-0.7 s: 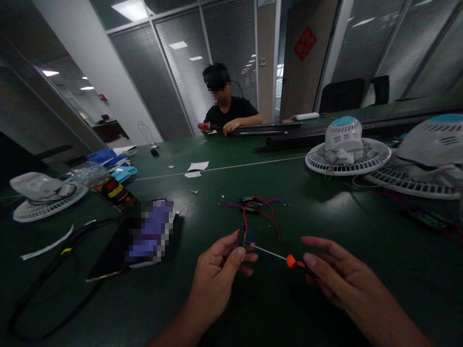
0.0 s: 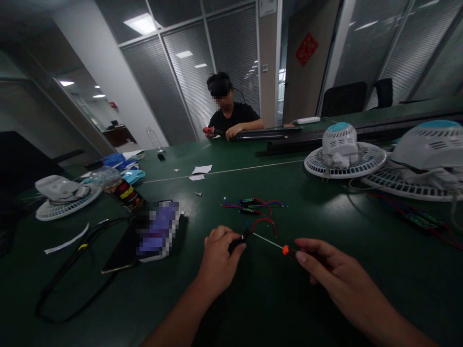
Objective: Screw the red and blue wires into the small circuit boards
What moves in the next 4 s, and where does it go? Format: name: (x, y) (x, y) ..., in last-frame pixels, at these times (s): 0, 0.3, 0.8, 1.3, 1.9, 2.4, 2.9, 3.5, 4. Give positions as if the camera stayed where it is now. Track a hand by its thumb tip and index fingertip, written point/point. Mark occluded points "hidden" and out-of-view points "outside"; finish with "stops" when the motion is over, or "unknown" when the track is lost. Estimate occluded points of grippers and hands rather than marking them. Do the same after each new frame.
orange and black screwdriver: (287, 251) (294, 245) (283, 228) (247, 225) (248, 228) (250, 227) (252, 225) (244, 234) (254, 223)
small circuit board with red and blue wires: (239, 241) (235, 237) (238, 233) (235, 236) (235, 237) (234, 232) (235, 233) (238, 238) (240, 241)
left hand: (243, 245)/(244, 241) (238, 239)/(242, 232) (234, 236)/(238, 231) (240, 238)/(239, 228) (243, 243)/(243, 238) (241, 238)/(244, 234) (239, 236)/(242, 239) (240, 243)/(246, 247) (243, 246)/(247, 225)
right hand: (298, 252)/(293, 244) (306, 248)/(297, 249) (278, 235)/(282, 247) (249, 235)/(248, 238) (250, 239)/(248, 241) (248, 236)/(247, 239) (247, 236)/(247, 240) (248, 244)/(246, 246) (251, 240)/(249, 241)

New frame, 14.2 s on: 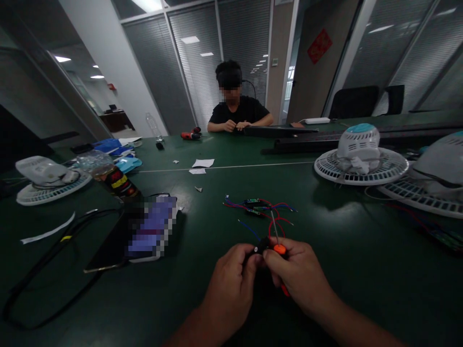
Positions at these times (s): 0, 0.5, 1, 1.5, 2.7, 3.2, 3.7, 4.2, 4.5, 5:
orange and black screwdriver: (279, 251) (284, 255) (280, 256) (275, 246) (273, 265) (272, 267) (270, 262) (274, 277) (272, 279) (277, 278)
small circuit board with red and blue wires: (259, 249) (258, 250) (260, 253) (239, 241) (238, 240) (240, 240) (241, 236) (252, 243) stops
left hand: (255, 256)/(262, 259) (257, 257)/(264, 265) (256, 263)/(264, 267) (245, 242)/(248, 239) (242, 241)/(244, 241) (239, 244)/(242, 243) (240, 243)/(243, 251) (246, 252)/(247, 254) (245, 249)/(245, 253) (248, 247)/(249, 262)
right hand: (262, 252)/(263, 261) (264, 249)/(264, 267) (263, 255)/(262, 267) (269, 239)/(264, 237) (271, 264)/(263, 268) (271, 267)/(261, 272) (268, 268)/(258, 267) (260, 254)/(247, 264) (258, 256)/(248, 272) (262, 258)/(255, 275)

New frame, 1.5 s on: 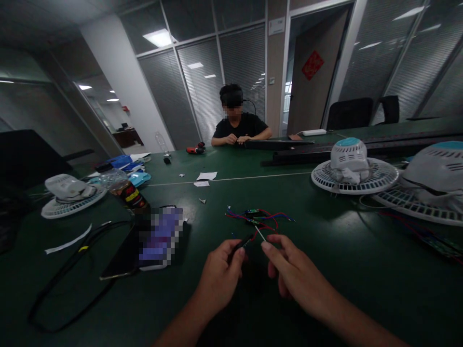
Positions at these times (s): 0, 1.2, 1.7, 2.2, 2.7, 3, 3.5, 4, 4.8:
orange and black screwdriver: (272, 253) (272, 271) (270, 273) (268, 269) (273, 282) (272, 285) (275, 284) (276, 283) (280, 265)
small circuit board with red and blue wires: (239, 248) (239, 248) (241, 247) (242, 244) (252, 251) (252, 251) (253, 252) (255, 254) (247, 242)
left hand: (245, 249)/(248, 247) (242, 248)/(245, 249) (240, 251)/(243, 251) (240, 250)/(244, 259) (246, 259)/(249, 262) (245, 256)/(246, 261) (248, 254)/(249, 269) (248, 257)/(249, 265) (241, 242)/(244, 263)
right hand: (266, 245)/(263, 245) (270, 270)/(262, 275) (269, 273)/(261, 279) (267, 274)/(258, 273) (259, 260)/(248, 270) (258, 263)/(248, 279) (260, 264)/(255, 282) (257, 271)/(254, 288) (268, 261)/(269, 270)

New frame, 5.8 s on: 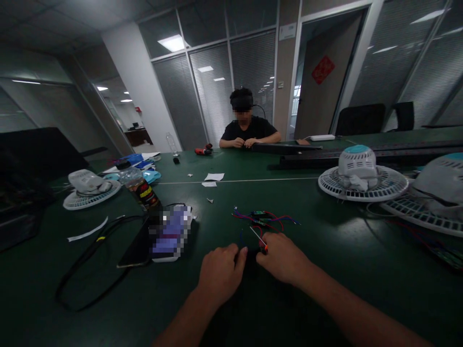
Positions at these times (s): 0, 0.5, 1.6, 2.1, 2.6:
orange and black screwdriver: (266, 249) (267, 228) outside outside (407, 286)
small circuit board with red and blue wires: (252, 253) (250, 237) (258, 238) stops
small circuit board with red and blue wires: hidden hidden (449, 259) (439, 251) (371, 274)
left hand: (245, 249)/(237, 264) (248, 252)/(247, 243) (249, 252)/(254, 249) (252, 259)/(258, 260) (267, 287)/(274, 285)
right hand: (258, 252)/(261, 249) (258, 232)/(257, 224) outside (459, 256)/(453, 266) (398, 295)/(386, 295)

